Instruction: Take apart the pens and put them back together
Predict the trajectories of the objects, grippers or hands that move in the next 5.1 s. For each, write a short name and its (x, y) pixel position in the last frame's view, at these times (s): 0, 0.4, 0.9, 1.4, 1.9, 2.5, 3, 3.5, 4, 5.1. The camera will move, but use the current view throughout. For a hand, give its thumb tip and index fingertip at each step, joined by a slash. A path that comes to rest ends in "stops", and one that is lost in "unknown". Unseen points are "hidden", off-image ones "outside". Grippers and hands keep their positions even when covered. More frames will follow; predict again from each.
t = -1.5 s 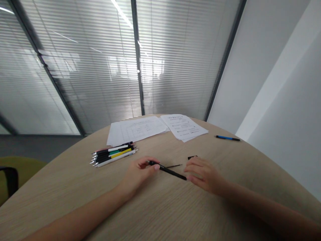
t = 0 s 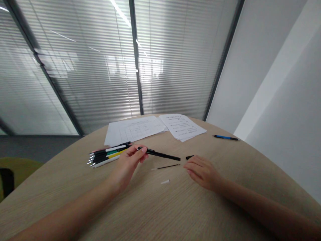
black pen barrel: (160, 154) (158, 144) (173, 162) (183, 193) (188, 204) (163, 148) (156, 154) (171, 175) (173, 175) (157, 159)
small white plastic pen insert: (165, 182) (165, 182) (165, 182) (165, 182) (165, 182) (165, 182) (166, 185) (196, 164) (188, 177) hidden
left hand: (147, 149)/(146, 150) (149, 154)/(150, 152) (159, 170)/(158, 168) (171, 203)/(173, 205) (175, 205)/(173, 202) (157, 167)/(158, 155) (156, 169)/(159, 165) (155, 177)/(164, 174) (156, 177)/(165, 175) (155, 170)/(158, 169)
right hand: (189, 170)/(184, 170) (194, 160)/(188, 160) (193, 159)/(189, 160) (195, 156)/(190, 157) (195, 156)/(190, 157) (182, 182)/(175, 182) (170, 181)/(169, 185) (206, 164)/(201, 168) (196, 182)/(187, 189) (193, 155)/(191, 158)

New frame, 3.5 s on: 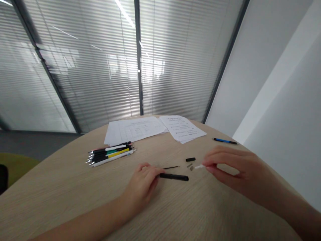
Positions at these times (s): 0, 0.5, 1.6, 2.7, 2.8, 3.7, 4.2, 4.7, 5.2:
black pen barrel: (172, 177) (173, 177) (158, 160) (169, 189) (169, 187) (157, 157) (163, 162) (163, 162) (172, 172)
thin ink refill: (170, 167) (170, 167) (170, 167) (173, 180) (172, 182) (187, 159) (193, 149) (193, 149) (201, 160)
small white plastic pen insert: (199, 167) (191, 179) hidden hidden hidden hidden hidden hidden hidden
left hand: (155, 178)/(165, 176) (156, 179)/(166, 177) (155, 172)/(158, 171) (157, 183)/(166, 183) (157, 183)/(165, 182) (154, 169)/(157, 169) (156, 173)/(159, 174) (156, 173)/(159, 173) (158, 179)/(164, 176)
right hand: (208, 167)/(203, 170) (198, 185)/(189, 191) (193, 158)/(191, 161) (180, 175)/(182, 179) (179, 175)/(181, 180) (206, 156)/(203, 160) (213, 147)/(210, 149) (214, 148)/(210, 148) (218, 152)/(215, 153)

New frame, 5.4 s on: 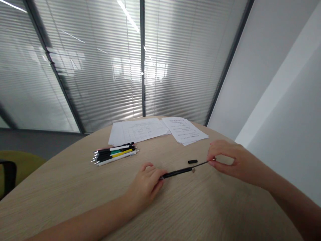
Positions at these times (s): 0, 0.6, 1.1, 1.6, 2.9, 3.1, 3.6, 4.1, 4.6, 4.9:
black pen barrel: (176, 173) (166, 167) (171, 171) (174, 174) (176, 176) (176, 176) (177, 177) (175, 173) (174, 171) (175, 173)
black pen grip sleeve: (193, 161) (193, 161) (193, 161) (193, 161) (193, 161) (193, 161) (193, 161) (193, 161) (197, 154) (210, 158)
small pen spring: (192, 168) (192, 168) (193, 167) (206, 168) (199, 171) (198, 172) hidden hidden hidden hidden
right hand: (210, 160)/(210, 165) (197, 164)/(194, 167) (197, 165)/(197, 168) (210, 168)/(207, 174) (207, 173)/(204, 179) (206, 174)/(201, 179) (203, 173)/(194, 176) (202, 159)/(196, 156) (198, 157)/(194, 156) (210, 162)/(204, 161)

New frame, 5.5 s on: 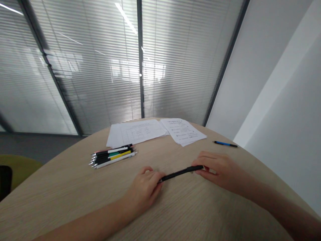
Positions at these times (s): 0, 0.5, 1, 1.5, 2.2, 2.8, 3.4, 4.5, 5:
black pen barrel: (176, 174) (177, 179) (176, 181) (167, 169) (173, 174) stops
black pen grip sleeve: (198, 167) (192, 175) (188, 178) (178, 162) (184, 170) (185, 169) (184, 170) (183, 169) (186, 173)
left hand: (159, 183)/(166, 179) (159, 185)/(167, 181) (160, 186)/(168, 183) (157, 177)/(163, 173) (160, 182)/(166, 177) stops
right hand: (197, 170)/(193, 171) (193, 180)/(188, 179) (188, 183)/(181, 178) (194, 172)/(189, 171) (196, 167)/(191, 167) (196, 168)/(191, 168) (195, 170)/(191, 170) (192, 169)/(188, 171) (189, 167)/(198, 184)

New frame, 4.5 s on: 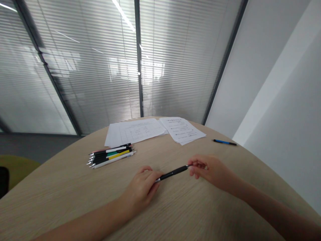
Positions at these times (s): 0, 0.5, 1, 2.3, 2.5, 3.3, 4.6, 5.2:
black pen barrel: (172, 173) (173, 175) (172, 178) (171, 181) (169, 177) (168, 178) (167, 162) (167, 162)
black pen grip sleeve: (182, 169) (184, 172) (183, 177) (180, 180) (178, 175) (177, 176) (180, 162) (179, 163)
silver pen tip cone: (189, 166) (191, 172) (189, 176) (187, 179) (186, 174) (184, 174) (187, 162) (186, 164)
left hand: (157, 181)/(165, 177) (157, 181)/(165, 178) (156, 181)/(163, 178) (160, 184)/(164, 186) (158, 180)/(162, 181) (156, 180)/(159, 182) (154, 167)/(155, 158) (154, 163)/(154, 158)
right hand: (190, 168)/(187, 170) (188, 166)/(197, 183) (184, 168)/(195, 187) (183, 172)/(192, 190) (185, 165)/(192, 187) (186, 173)/(189, 180) (186, 161)/(190, 168) (186, 163)/(186, 172)

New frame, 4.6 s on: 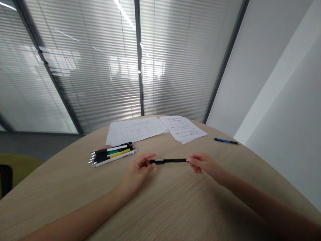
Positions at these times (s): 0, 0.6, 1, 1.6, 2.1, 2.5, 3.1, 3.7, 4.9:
black pen barrel: (168, 161) (168, 160) (177, 186) (194, 162) (207, 164) (207, 164) (207, 162) (237, 144) (225, 144)
black pen grip sleeve: (181, 160) (180, 162) (193, 198) (192, 177) (207, 180) (206, 179) (207, 177) hidden hidden
silver pen tip cone: (188, 160) (188, 162) (201, 204) (191, 185) (206, 188) (206, 188) (208, 185) hidden hidden
left hand: (155, 165)/(156, 156) (155, 162)/(155, 156) (163, 172)/(163, 169) (155, 163)/(161, 167) (157, 163)/(162, 174) (159, 165)/(162, 177) (158, 165)/(161, 176) (158, 164)/(161, 177) (160, 166)/(162, 179)
right hand: (187, 159)/(191, 167) (187, 162)/(187, 171) (181, 193)/(169, 185) (194, 163)/(188, 152) (207, 138)/(215, 159) (208, 138)/(214, 158) (206, 139)/(205, 154) (225, 143)/(222, 144) (227, 144)/(226, 146)

